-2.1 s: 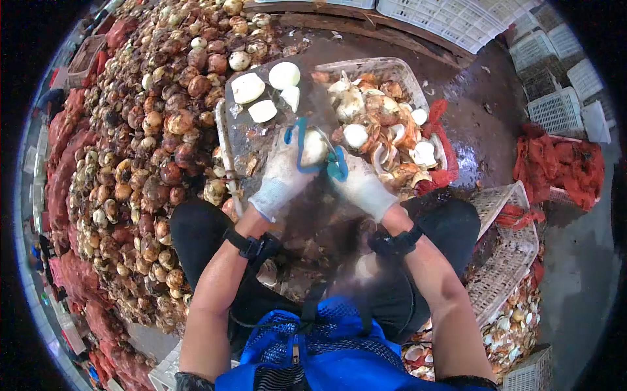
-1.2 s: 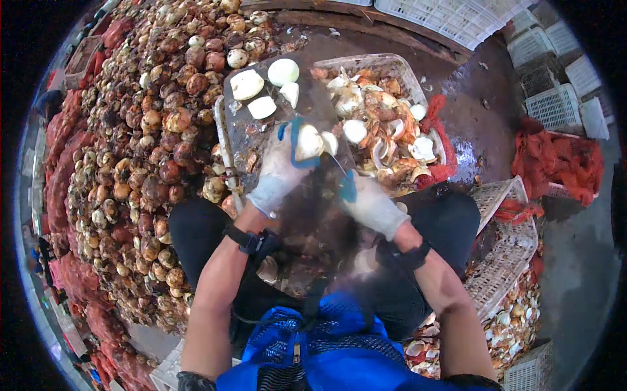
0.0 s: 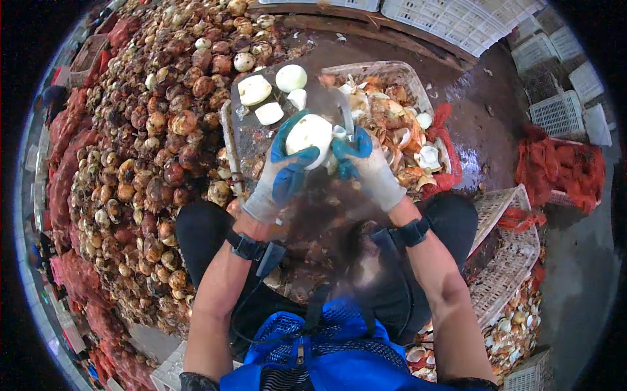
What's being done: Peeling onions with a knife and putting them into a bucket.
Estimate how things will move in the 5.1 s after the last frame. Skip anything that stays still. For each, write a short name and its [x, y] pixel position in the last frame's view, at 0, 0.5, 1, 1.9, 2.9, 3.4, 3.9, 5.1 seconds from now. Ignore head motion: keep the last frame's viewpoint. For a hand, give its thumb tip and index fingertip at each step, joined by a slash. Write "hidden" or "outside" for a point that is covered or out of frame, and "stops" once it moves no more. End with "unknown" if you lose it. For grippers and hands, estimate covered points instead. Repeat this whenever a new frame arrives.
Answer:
curved knife: [346, 115] [347, 112] [390, 107] hidden [377, 87] [346, 108] [351, 106] [352, 104]
large white onion: [309, 139] [309, 139] [293, 136] [309, 139] [283, 115] stops
white onion with brown blemish: hidden hidden hidden hidden hidden [174, 228] [174, 228] [186, 219]
large white onion peel: hidden [340, 134] [367, 126] [380, 135] stops
left hand: [316, 155]/[306, 116] [327, 157]/[314, 122] [275, 130]/[292, 118] [280, 136]/[285, 132] [275, 132]/[273, 128] [147, 158]/[149, 154] [184, 276]/[185, 276] [212, 216]/[191, 208]
right hand: [332, 150]/[337, 137] [333, 147]/[342, 133] [372, 133]/[388, 110] [326, 146]/[323, 137] [357, 113]/[363, 94] [338, 138]/[341, 120] [343, 130]/[343, 119] [346, 135]/[348, 125]

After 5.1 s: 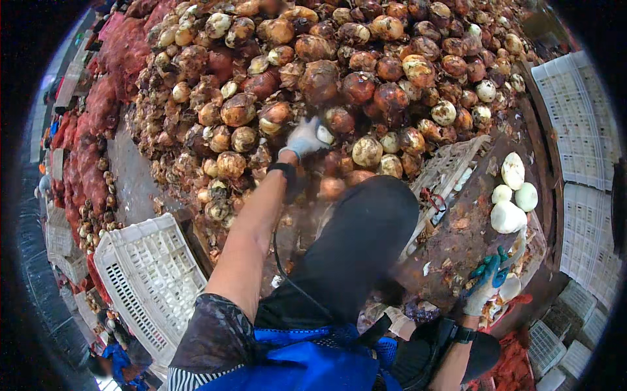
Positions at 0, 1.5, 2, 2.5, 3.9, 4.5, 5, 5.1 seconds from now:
curved knife: [518, 248] [507, 235] [496, 243] [482, 253] [460, 257] [477, 242] [469, 239] [483, 241]
white onion with brown blemish: [322, 136] [370, 119] [523, 286] [508, 285] [504, 283] [503, 293] [504, 290] [501, 284]
left hand: [328, 148]/[314, 117] [352, 99]/[347, 81] [494, 255]/[508, 222] [467, 248]/[497, 217] [454, 241]/[489, 210] [460, 251]/[474, 213] [452, 240]/[483, 211] [448, 234]/[477, 205]
right hand: [496, 257]/[500, 249] [485, 254]/[496, 247] [486, 266]/[502, 262] [464, 270]/[473, 263] [446, 281]/[459, 265] [454, 261]/[459, 249] [448, 264]/[461, 247] [457, 265]/[469, 251]

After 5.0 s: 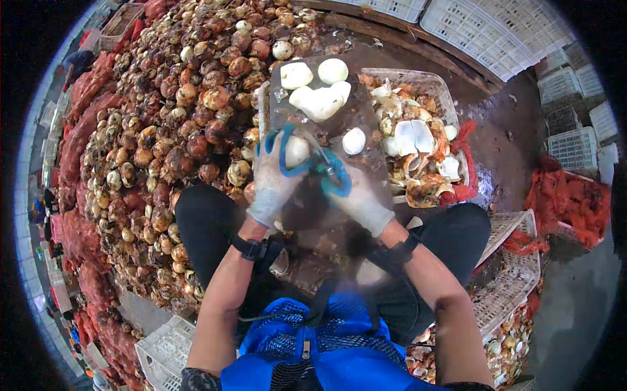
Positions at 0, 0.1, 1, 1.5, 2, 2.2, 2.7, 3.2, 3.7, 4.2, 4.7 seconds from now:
curved knife: [320, 152] [332, 139] [330, 154] [327, 153] [326, 153] [323, 153] [324, 157] [326, 179] [325, 157] [324, 169] [346, 130]
white onion with brown blemish: [295, 151] [292, 150] [303, 151] [305, 151] [306, 150] [305, 150] [306, 149] [301, 149] [303, 149] [293, 148] [317, 144]
left hand: [306, 166]/[291, 126] [301, 166]/[285, 128] [310, 161]/[290, 132] [312, 165]/[293, 130] [312, 166]/[296, 131] [313, 166]/[296, 130] [311, 165]/[297, 130] [310, 157]/[294, 130] [311, 157]/[294, 131] [299, 151]/[289, 132] [290, 136]/[315, 128]
right hand: [326, 183]/[324, 162] [332, 176]/[333, 158] [332, 189]/[337, 166] [329, 186]/[330, 169] [326, 185]/[330, 166] [324, 186]/[331, 159] [323, 188]/[329, 163] [329, 210]/[336, 192] [323, 195]/[330, 183] [326, 199]/[330, 194] [345, 163]/[344, 156]

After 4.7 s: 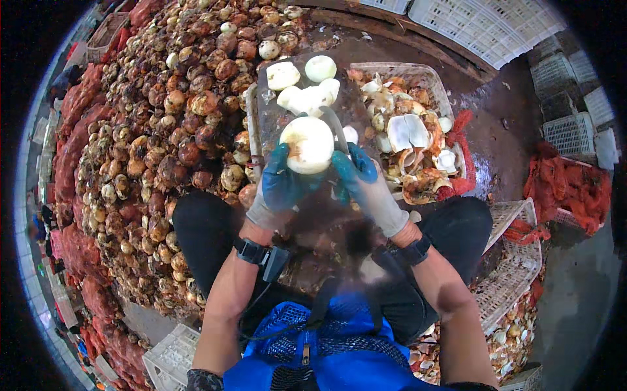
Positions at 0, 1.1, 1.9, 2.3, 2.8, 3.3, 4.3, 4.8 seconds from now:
curved knife: [336, 128] [317, 148] [320, 158] [317, 154] [333, 140] [337, 135] [345, 154] [344, 147]
white onion with brown blemish: [307, 145] [291, 142] [288, 141] [289, 141] [290, 146] [304, 152] [302, 158] [310, 165]
left hand: [278, 139]/[304, 129] [267, 128]/[290, 121] [271, 133]/[290, 124] [274, 133]/[292, 126] [272, 134]/[291, 127] [289, 149]/[304, 135] [287, 150]/[310, 128] [305, 160]/[317, 126]
right hand: [336, 163]/[335, 155] [328, 175]/[322, 165] [330, 182]/[327, 165] [333, 178]/[329, 156] [340, 166]/[340, 143] [338, 167]/[338, 154] [362, 182]/[355, 164] [362, 179]/[356, 162]

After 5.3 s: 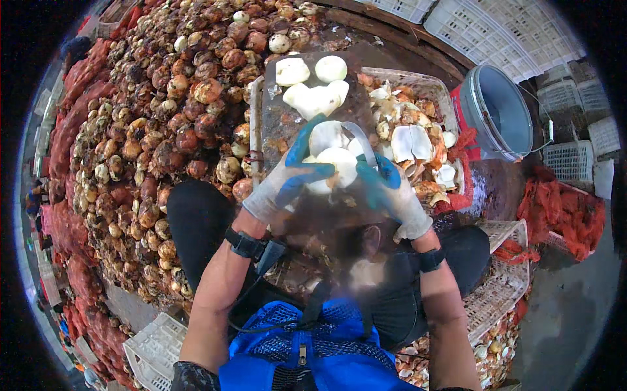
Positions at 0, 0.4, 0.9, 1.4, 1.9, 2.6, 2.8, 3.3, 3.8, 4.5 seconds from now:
curved knife: [362, 143] [360, 133] [439, 122] [488, 119] [334, 160] [345, 126] [343, 124] [341, 124] [339, 121] [353, 115]
white onion with brown blemish: [334, 168] [343, 160] [480, 106] hidden hidden hidden hidden hidden hidden hidden
onion half with brown streak: hidden [309, 164] [303, 169] [306, 167] [316, 180] [321, 148] [317, 146] [317, 148] [315, 139] [325, 144]
left hand: [335, 172]/[328, 121] [309, 141]/[320, 119] [312, 149]/[307, 124] [284, 130]/[320, 130] [313, 163]/[337, 157] [310, 135]/[323, 131] [300, 127]/[319, 126] [307, 134]/[323, 130] [337, 144]/[314, 120] [345, 151]/[329, 126]
right hand: [358, 178]/[357, 165] [361, 159]/[345, 157] [497, 124]/[475, 119] [493, 116]/[495, 121] [331, 189]/[331, 163] [336, 158]/[337, 147] [333, 156]/[334, 149] [334, 159]/[336, 153] [339, 160]/[346, 151] [347, 151]/[349, 139]

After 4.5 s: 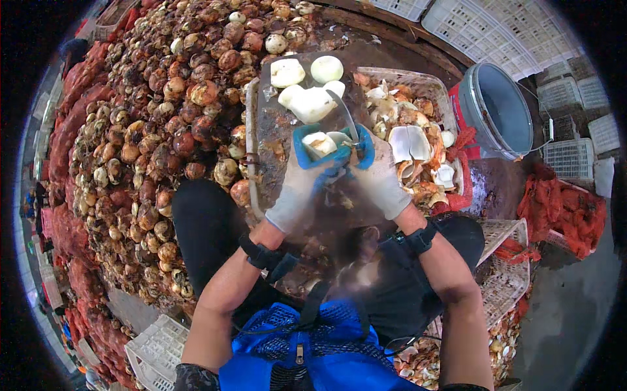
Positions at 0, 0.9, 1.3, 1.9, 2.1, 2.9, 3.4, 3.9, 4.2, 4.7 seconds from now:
curved knife: [347, 116] [329, 133] [345, 123] [348, 122] [334, 132] hidden hidden hidden hidden hidden
large white onion: [312, 105] [312, 105] [312, 105] [312, 105] [312, 105] [312, 105] [314, 105] [321, 105] [332, 105] [332, 112]
onion half with brown streak: [319, 146] [320, 150] [328, 154] [317, 149] [326, 151] [504, 116] hidden hidden hidden hidden
small peeled onion wedge: [335, 90] [335, 90] [335, 90] [335, 90] [335, 90] [335, 90] [332, 91] [348, 92] [497, 102] hidden
left hand: [340, 153]/[323, 128] [320, 139]/[332, 127] [326, 144]/[329, 129] [298, 137]/[312, 130] [304, 139]/[314, 134] [311, 141]/[294, 119] [321, 133]/[296, 88] [328, 128]/[301, 87] [329, 128]/[314, 84] [327, 136]/[317, 89]
right hand: [342, 152]/[344, 141] [327, 172]/[329, 134] [336, 166]/[336, 142] [338, 160]/[346, 136] [322, 171]/[329, 146] [501, 115]/[508, 120] [334, 103]/[332, 89] [347, 101]/[350, 83] [484, 108]/[498, 100] [333, 82]/[336, 54]

